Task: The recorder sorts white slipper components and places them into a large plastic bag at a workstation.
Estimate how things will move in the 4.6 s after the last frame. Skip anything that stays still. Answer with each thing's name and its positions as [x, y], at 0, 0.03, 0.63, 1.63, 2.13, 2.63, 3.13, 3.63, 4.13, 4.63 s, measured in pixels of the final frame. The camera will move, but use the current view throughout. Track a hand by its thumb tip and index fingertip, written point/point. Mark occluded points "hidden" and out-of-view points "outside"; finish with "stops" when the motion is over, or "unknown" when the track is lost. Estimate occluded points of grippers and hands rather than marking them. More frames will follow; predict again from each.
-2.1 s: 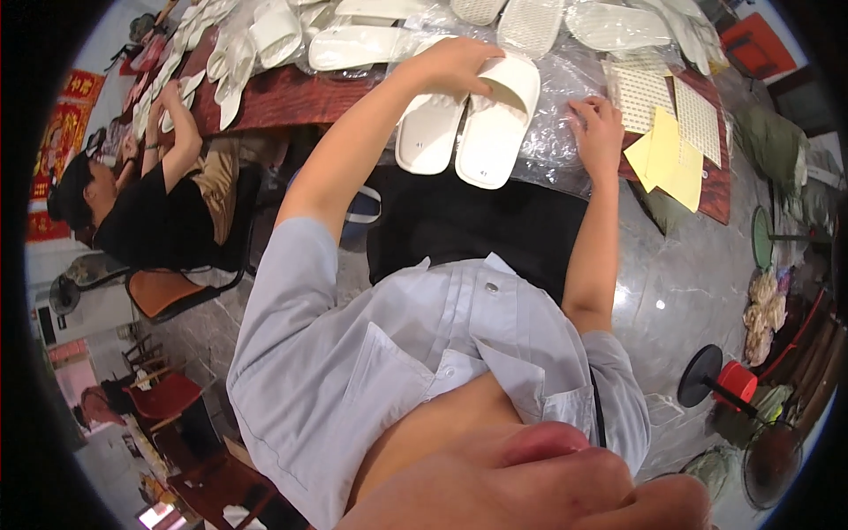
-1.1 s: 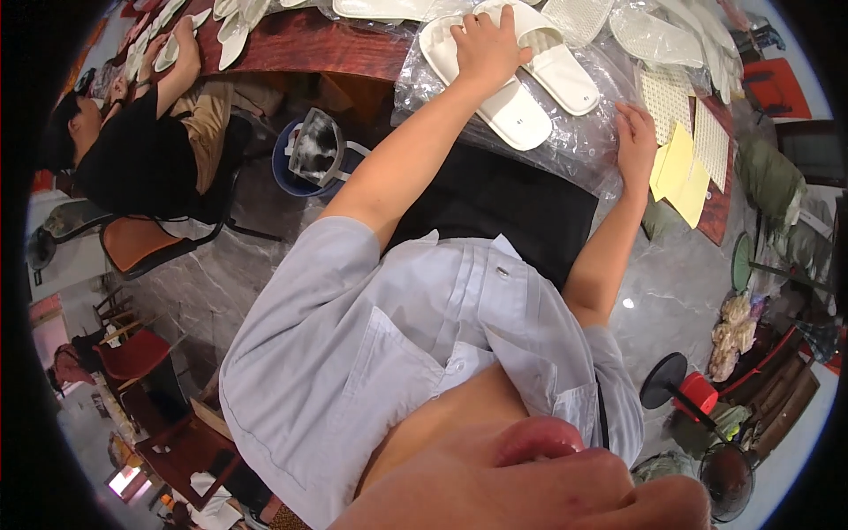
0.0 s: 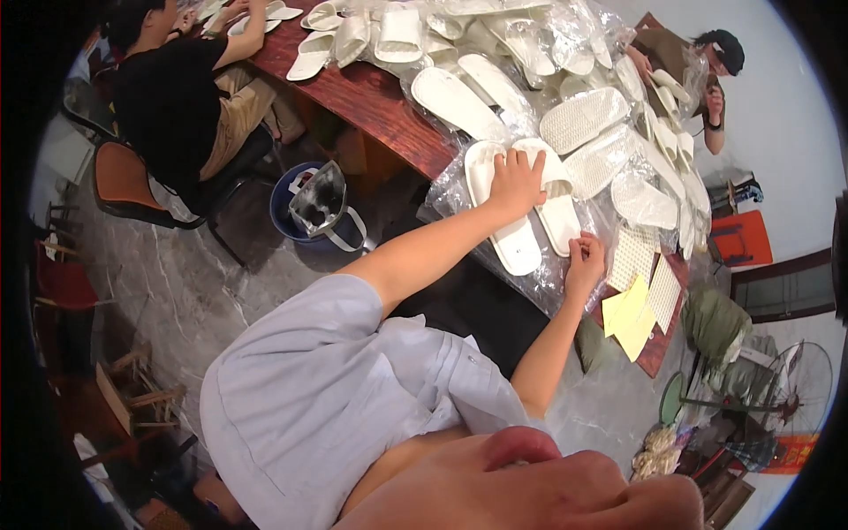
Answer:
pair of white slippers: [523, 203] [523, 203] [523, 203] [523, 203] [523, 203] [523, 203] [514, 183] [375, 25] hidden hidden
left hand: [541, 197]/[539, 154] [541, 198]/[539, 155] [542, 197]/[539, 152] [542, 196]/[540, 153] [536, 193]/[534, 151] [534, 191]/[532, 151] [525, 166]/[532, 124] outside [552, 181]/[575, 172] [556, 264]/[577, 244]
right hand: [572, 244]/[578, 244] [572, 244]/[578, 244] [574, 241]/[577, 241] [574, 240]/[579, 243] [570, 239]/[574, 241] [566, 237]/[575, 232] [580, 243]/[584, 233] [572, 249]/[576, 244] [564, 246]/[569, 240] [629, 245]/[631, 237]

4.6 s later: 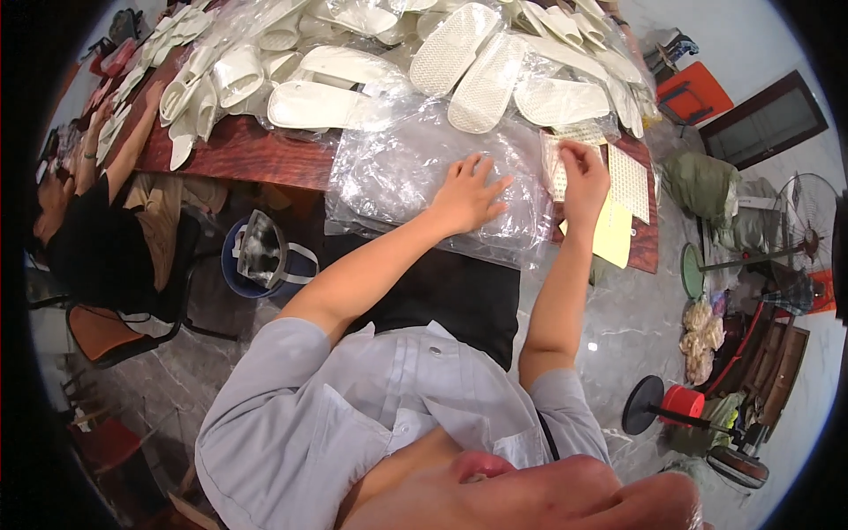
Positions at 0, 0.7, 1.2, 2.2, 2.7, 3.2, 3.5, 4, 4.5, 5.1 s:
pair of white slippers: [562, 101] [564, 86] [626, 69] [465, 157] [451, 164] [451, 164] [451, 164] [451, 164] [441, 161] [523, 177]
clear plastic bag: [564, 105] [569, 89] [638, 89] [470, 164] [455, 178] [459, 174] [458, 173] [452, 177] [449, 168] [441, 176]
left hand: [501, 207]/[513, 177] [500, 220]/[516, 178] [501, 215]/[522, 175] [535, 293]/[556, 264] [443, 131]/[457, 116] [394, 127]/[407, 110] [383, 126]/[396, 107] [386, 125]/[395, 104] [391, 123]/[395, 102] [399, 135]/[412, 121]
right hand: [567, 155]/[565, 146] [598, 84]/[594, 73] [708, 44]/[698, 41] [465, 92]/[466, 97] [529, 143]/[528, 132] [567, 237]/[556, 237] [561, 217]/[541, 203] [568, 185]/[566, 173] [439, 173]/[419, 163] [527, 187]/[517, 172]

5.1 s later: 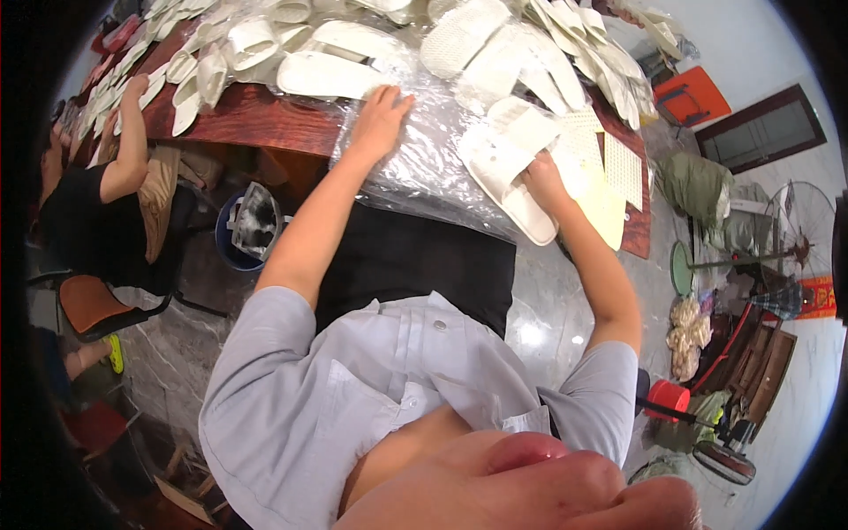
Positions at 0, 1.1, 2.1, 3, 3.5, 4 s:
pair of white slippers: [517, 162] [622, 167] [689, 152] [470, 154] [480, 104] [533, 104]
left hand: [399, 116]/[412, 102] [487, 168]/[490, 139] [483, 168]/[495, 147] [478, 155]/[484, 122] [493, 165]/[489, 122] [483, 173]/[486, 142]
right hand: [521, 171]/[511, 156] [634, 168]/[634, 167] [689, 141]/[689, 143] [483, 141]/[481, 117] [484, 113]/[475, 98] [545, 103]/[545, 90]

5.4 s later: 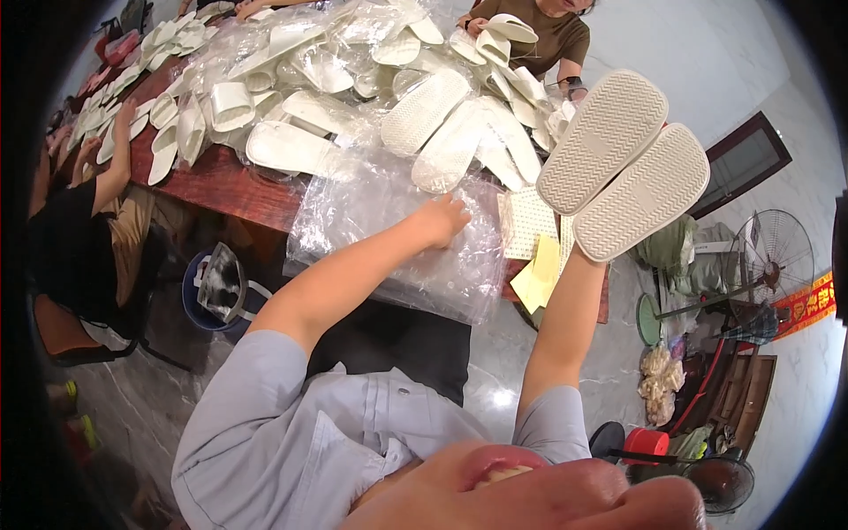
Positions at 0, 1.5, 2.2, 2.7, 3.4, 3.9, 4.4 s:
pair of white slippers: [623, 166] [458, 161] [407, 211] stops
left hand: [447, 249]/[463, 220] [473, 251]/[485, 227] [498, 364]/[524, 348] [434, 232]/[443, 211] [412, 210]/[417, 187] stops
right hand: [642, 187]/[631, 151] [452, 173]/[443, 162] [408, 218]/[405, 213] [449, 250]/[439, 235] [470, 252]/[466, 244] [453, 206]/[451, 197] [441, 212]/[443, 204]

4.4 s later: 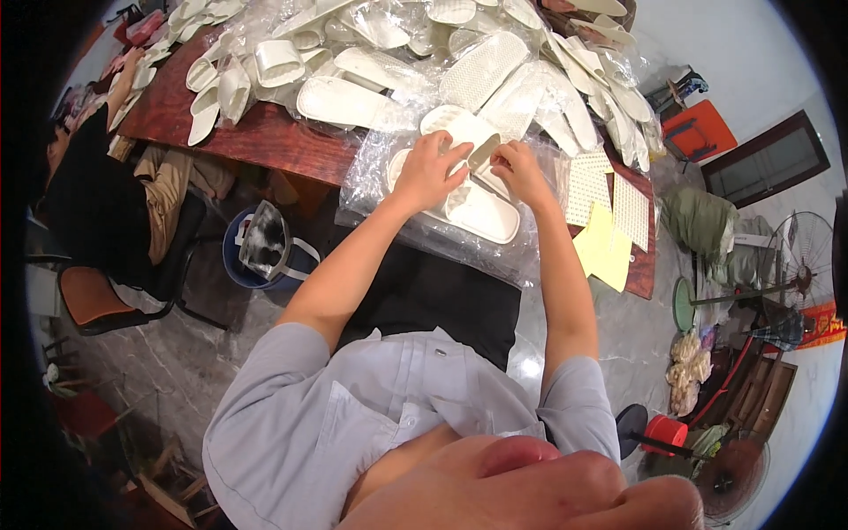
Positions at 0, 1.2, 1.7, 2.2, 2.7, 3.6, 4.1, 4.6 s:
pair of white slippers: [458, 172] [458, 172] [458, 172] [458, 172] [458, 172] [468, 176] [461, 169] [393, 157]
left hand: [464, 173]/[471, 148] [461, 171]/[470, 146] [462, 170]/[470, 145] [465, 169]/[470, 147] [466, 169]/[471, 146] [469, 169]/[467, 139] [465, 154]/[458, 121] [403, 137]/[394, 96]
right hand: [495, 172]/[497, 164] [493, 169]/[497, 163] [522, 173]/[525, 169] [519, 188]/[524, 182] [519, 185]/[526, 178] [528, 222]/[528, 218] [531, 202]/[532, 187] [533, 201]/[534, 193]

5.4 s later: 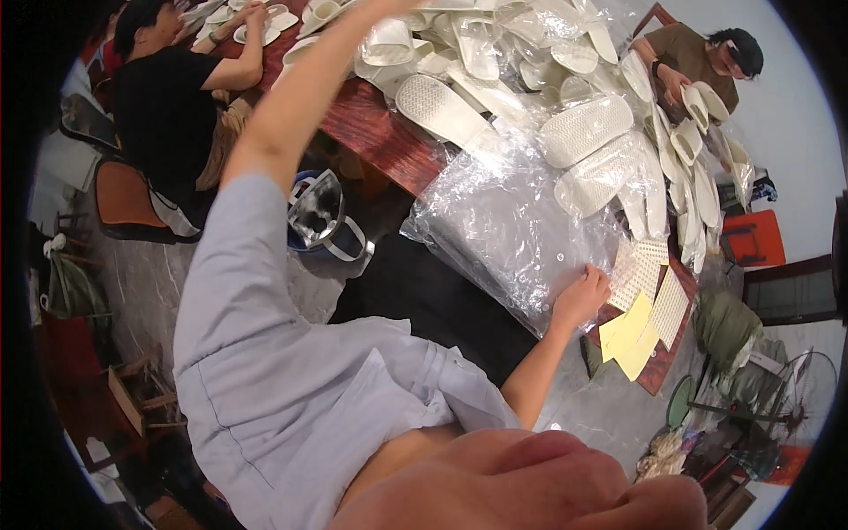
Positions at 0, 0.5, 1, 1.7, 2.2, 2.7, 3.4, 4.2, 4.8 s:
bagged pair of white slippers: [594, 154] [594, 154] [594, 154] [615, 140] [601, 208] [559, 234] [559, 243] [537, 223] [536, 232]
left hand: outside [559, 306]/[578, 282] [557, 303]/[575, 277] [560, 304]/[576, 279] [558, 295]/[573, 271] [559, 298]/[579, 271] [572, 283]/[589, 257] [501, 155]/[507, 160] [563, 259]/[585, 231]
right hand: [585, 280]/[590, 270] [591, 283]/[595, 271] [633, 175]/[662, 176] [669, 140]/[678, 141] [668, 160]/[669, 155] [633, 251]/[621, 237] [570, 285]/[589, 247] [586, 292]/[591, 265] [606, 216]/[641, 179]

